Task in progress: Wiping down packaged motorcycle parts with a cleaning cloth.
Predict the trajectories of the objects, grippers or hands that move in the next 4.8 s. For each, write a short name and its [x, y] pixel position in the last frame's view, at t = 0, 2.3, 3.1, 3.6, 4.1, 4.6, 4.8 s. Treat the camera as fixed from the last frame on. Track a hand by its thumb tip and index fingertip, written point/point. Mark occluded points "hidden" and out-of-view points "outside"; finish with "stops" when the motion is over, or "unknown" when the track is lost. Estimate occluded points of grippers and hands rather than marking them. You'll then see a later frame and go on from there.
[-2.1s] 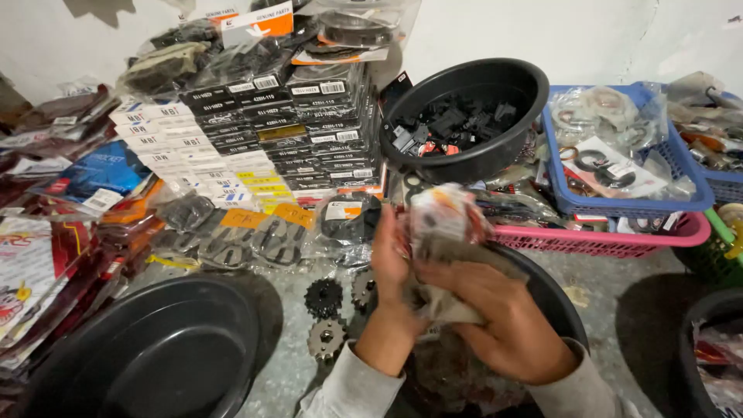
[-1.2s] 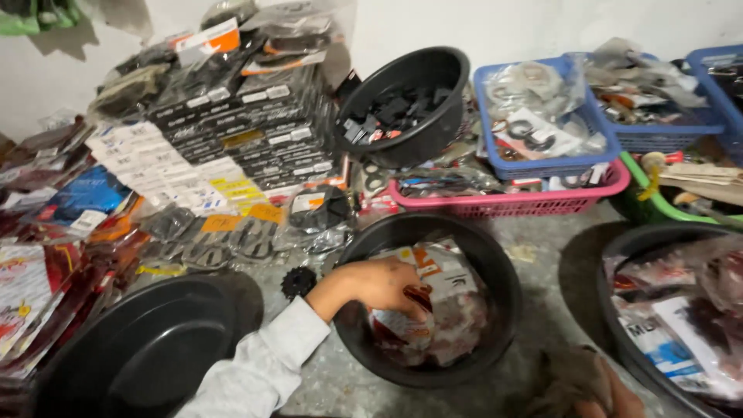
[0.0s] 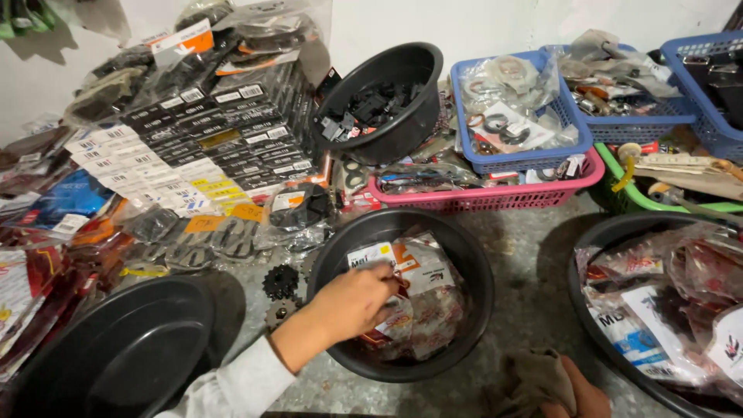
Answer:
grey-brown cleaning cloth: [534, 383] [528, 276] [364, 220] [362, 225] [352, 233] [358, 229] [355, 225]
red and white plastic parts packet: [395, 319] [372, 303] stops
red and white plastic parts packet: hidden [380, 192] [351, 186] [353, 180] [353, 182] [372, 191] [343, 180]
left hand: [383, 310]/[388, 295] [360, 198]/[382, 186] [320, 193]/[371, 182] [308, 194]/[355, 181] [295, 195]/[359, 177] [318, 202]/[376, 195] [291, 194]/[345, 177]
right hand: [548, 408]/[551, 361] [533, 280]/[526, 245] [373, 248]/[351, 189] [383, 243]/[355, 200] [372, 260]/[353, 224] [381, 252]/[356, 218] [384, 249]/[354, 206]

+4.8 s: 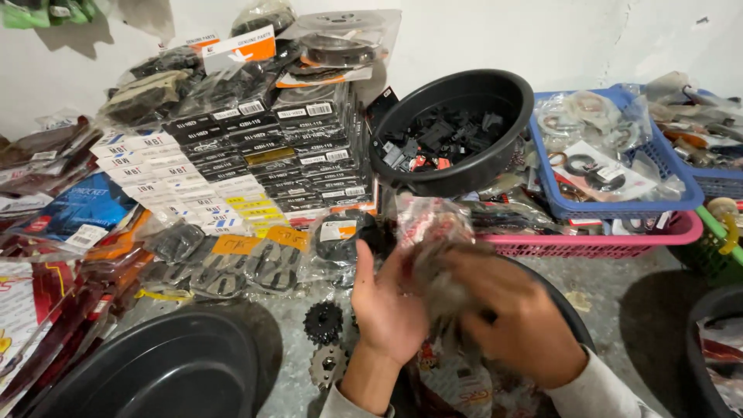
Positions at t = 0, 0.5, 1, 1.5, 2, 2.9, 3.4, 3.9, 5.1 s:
grey-brown cleaning cloth: [443, 284] [446, 277] [432, 297] [470, 290] [482, 280] [507, 278] [457, 311] [498, 249] [458, 272]
red and white plastic parts packet: [432, 230] [438, 229] [461, 239] hidden hidden [443, 256] [438, 253] [426, 274] hidden
left hand: [366, 240]/[435, 227] [374, 241]/[441, 234] [391, 255]/[450, 248] [424, 300]/[479, 281] [415, 278]/[474, 271] [433, 286]/[439, 234] [430, 253]/[461, 245] [402, 240]/[441, 224] [430, 270]/[476, 265]
right hand: [476, 316]/[447, 264] [466, 325]/[429, 278] [460, 322]/[429, 267] [493, 283]/[473, 232] [492, 270]/[487, 221] [505, 252]/[478, 244] [470, 324]/[452, 290] [518, 276]/[522, 220] [476, 310]/[468, 275]

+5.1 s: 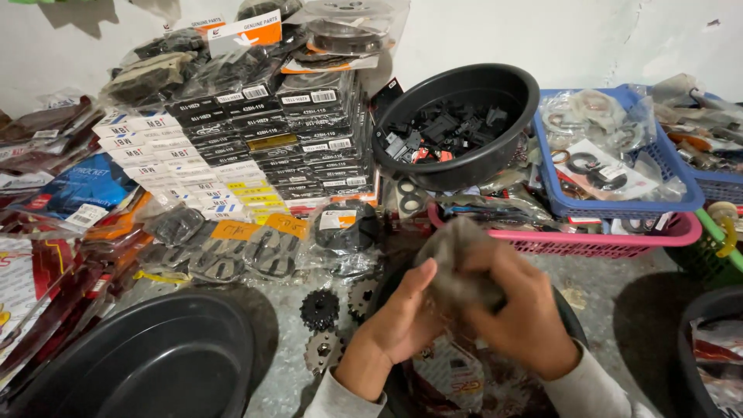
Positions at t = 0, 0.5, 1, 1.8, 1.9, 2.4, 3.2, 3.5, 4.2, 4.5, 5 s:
grey-brown cleaning cloth: [459, 267] [590, 280] [604, 267] [614, 265] [613, 263] [602, 256] [569, 257] [585, 252] [578, 260] [568, 258] [521, 290]
red and white plastic parts packet: hidden [499, 311] [534, 394] [559, 379] [558, 383] [505, 369] stops
red and white plastic sprocket packet: hidden hidden hidden hidden hidden hidden outside [638, 364] [524, 406] [530, 288] [482, 280]
left hand: [432, 264]/[477, 261] [468, 307]/[488, 304] [521, 359]/[537, 357] [533, 406]/[532, 354] [525, 406]/[536, 363] [730, 400]/[742, 395] outside [554, 263]/[571, 277] [525, 390]/[534, 375] [511, 262]/[506, 261] [494, 265]/[481, 240]
right hand: [476, 305]/[469, 270] [637, 269]/[656, 246] [634, 268]/[656, 245] [635, 271]/[656, 243] [632, 271]/[655, 243] [606, 288]/[625, 250] [579, 280]/[591, 254] [593, 279]/[611, 247] [596, 271]/[609, 241] [597, 246]/[571, 222] [521, 292]/[505, 258]

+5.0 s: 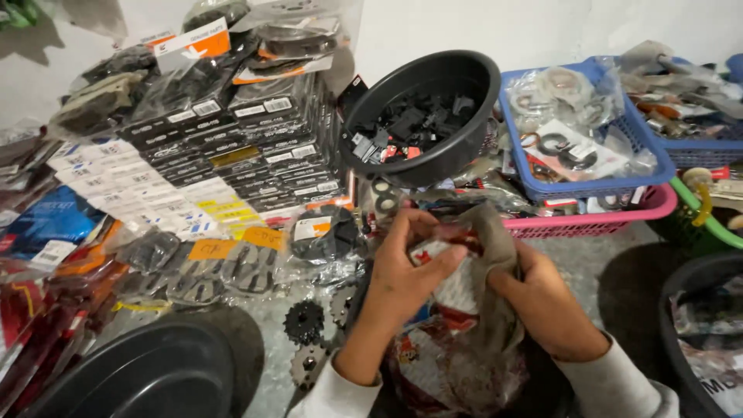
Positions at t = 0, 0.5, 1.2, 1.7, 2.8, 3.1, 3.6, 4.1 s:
grey-brown cleaning cloth: [496, 279] [497, 267] [516, 247] [515, 253] [464, 233] [424, 265] [421, 273] [492, 239]
red and white plastic sprocket packet: [453, 273] [466, 256] [457, 253] [453, 269] [432, 250] [454, 230] [453, 230] [444, 261]
left hand: [459, 259]/[445, 234] [458, 271]/[458, 247] [438, 237]/[437, 236] [435, 243]/[449, 235] [405, 228]/[464, 222] [376, 222]/[437, 215] [379, 219]/[456, 222] [439, 280]/[458, 228]
right hand: [495, 281]/[478, 248] [497, 280]/[489, 242] [553, 241]/[527, 227] [514, 268]/[536, 229] [460, 273]/[477, 210] [436, 317]/[421, 253] [440, 319]/[422, 257] [495, 256]/[494, 234]

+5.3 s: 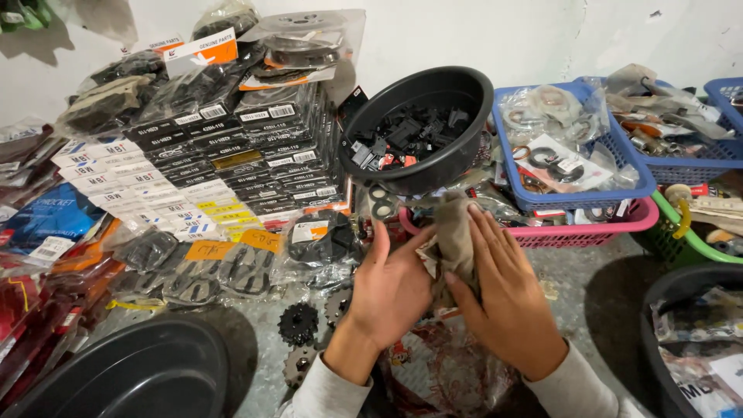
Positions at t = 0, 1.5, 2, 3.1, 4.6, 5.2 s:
grey-brown cleaning cloth: [454, 244] [440, 248] [428, 263] [464, 246] [511, 230] [521, 234]
red and white plastic sprocket packet: [427, 255] [426, 286] hidden [437, 283] [464, 307] [464, 364]
left hand: [379, 216]/[460, 216] [379, 221]/[452, 220] [390, 230]/[448, 224] [397, 225]/[468, 232] [505, 369]/[511, 344] outside
right hand: [447, 281]/[464, 218] [466, 287]/[454, 225] [459, 302]/[449, 234] [479, 288]/[473, 226] [545, 244]/[528, 222] [541, 248]/[527, 222]

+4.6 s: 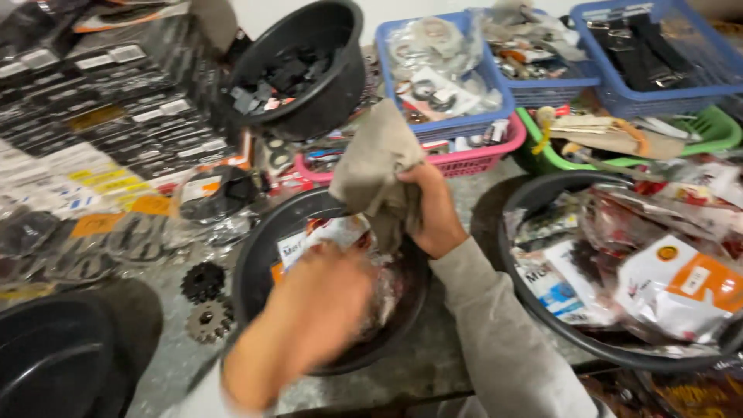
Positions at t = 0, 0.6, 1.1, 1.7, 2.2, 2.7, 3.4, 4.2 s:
grey-brown cleaning cloth: [377, 168] [382, 170] [392, 174] [351, 165] [346, 200] [291, 192] [303, 208] [310, 220]
red and white plastic sprocket packet: [345, 246] [346, 299] stops
orange and white plastic parts packet: [685, 287] [685, 287] outside [328, 202] [303, 198] [251, 191] [255, 191] [262, 217]
left hand: [363, 291]/[371, 270] outside [694, 305]/outside [322, 174]/[320, 177] [274, 194]/[310, 179] [234, 184]/[304, 163] [225, 186]/[275, 167] [240, 190]/[297, 171]
right hand: [405, 178]/[393, 159] [400, 181]/[387, 158] [408, 184]/[395, 160] [373, 192]/[348, 181] [332, 231]/[344, 193] [297, 254]/[293, 185] [323, 235]/[307, 189] [333, 229]/[312, 176]

